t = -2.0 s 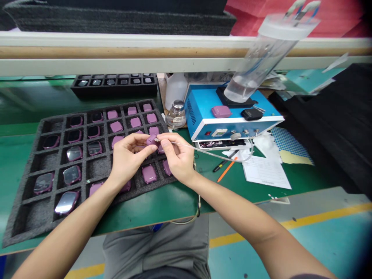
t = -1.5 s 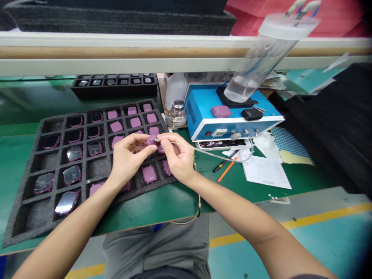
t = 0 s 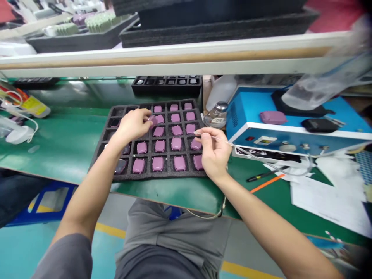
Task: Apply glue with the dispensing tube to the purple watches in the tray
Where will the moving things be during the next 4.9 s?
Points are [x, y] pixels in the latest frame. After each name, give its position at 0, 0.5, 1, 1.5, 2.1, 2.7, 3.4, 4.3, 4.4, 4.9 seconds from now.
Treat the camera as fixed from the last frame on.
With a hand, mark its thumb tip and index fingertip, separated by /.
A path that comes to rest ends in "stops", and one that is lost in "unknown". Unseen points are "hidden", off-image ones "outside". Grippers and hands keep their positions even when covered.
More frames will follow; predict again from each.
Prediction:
purple watch: [151, 122] [193, 128] [193, 130] [192, 130] [192, 129] [192, 128] [192, 129] [189, 130] [193, 131] [145, 132]
left hand: [155, 124]/[156, 118] [196, 135]/[191, 127] [196, 137]/[192, 129] [196, 137]/[192, 128] [197, 137]/[192, 127] [197, 137]/[192, 127] [197, 137]/[192, 127] [197, 138]/[192, 128] [196, 139]/[194, 130] [142, 129]/[143, 122]

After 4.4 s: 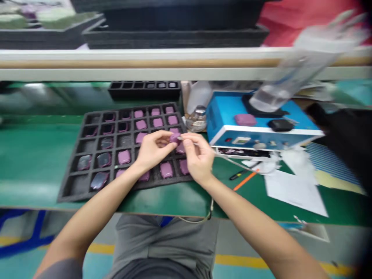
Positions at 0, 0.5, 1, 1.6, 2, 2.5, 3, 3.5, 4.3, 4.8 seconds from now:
glue dispensing tube: [230, 160] [228, 163] [225, 161] [228, 154] [225, 154] [224, 159] stops
purple watch: [175, 138] [126, 141] stops
purple watch: [123, 126] [123, 126] [140, 130] [167, 136] stops
left hand: [179, 146]/[176, 137] [122, 139]/[123, 131] [123, 128]/[124, 123] [174, 139]/[171, 130] [175, 138]/[170, 131] [177, 143]/[172, 134] stops

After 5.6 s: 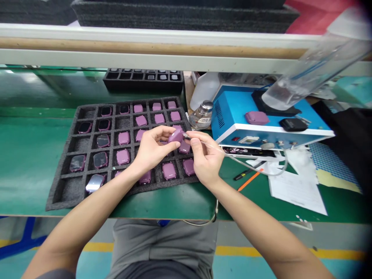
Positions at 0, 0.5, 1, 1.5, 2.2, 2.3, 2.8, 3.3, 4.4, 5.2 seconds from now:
glue dispensing tube: [237, 160] [241, 159] [238, 161] [235, 162] [239, 162] [236, 160] [241, 158] [244, 165] [241, 166] [238, 161]
purple watch: [176, 136] [177, 134] [173, 136] [171, 139] [174, 138] [173, 137] [176, 134] [172, 133] [121, 123] [121, 123]
purple watch: [124, 109] [124, 109] [124, 109] [124, 109] [124, 109] [124, 109] [124, 109] [124, 109] [121, 108] [179, 138]
left hand: [181, 144]/[178, 134] [184, 143]/[176, 131] [180, 144]/[175, 133] [177, 147]/[175, 136] [179, 146]/[176, 136] [181, 145]/[175, 134] [183, 142]/[176, 131] [174, 139]/[170, 131] [125, 113]/[124, 105] [183, 145]/[178, 135]

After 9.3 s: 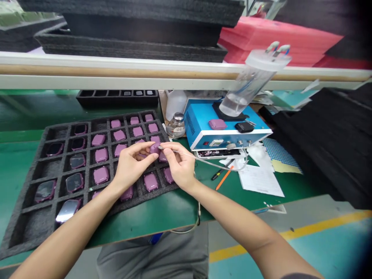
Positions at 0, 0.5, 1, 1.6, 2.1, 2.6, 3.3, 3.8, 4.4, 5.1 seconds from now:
purple watch: [155, 149] [155, 148] [153, 150] [103, 127] [102, 127] [99, 126] stops
purple watch: [80, 129] [80, 129] [80, 129] hidden hidden hidden [150, 141] [157, 149] stops
left hand: [160, 155]/[156, 144] [160, 155]/[155, 144] [159, 156]/[156, 146] [105, 128]/[102, 122] [100, 128]/[98, 123] [81, 133]/[77, 131] [150, 146]/[143, 130] [160, 156]/[156, 144] stops

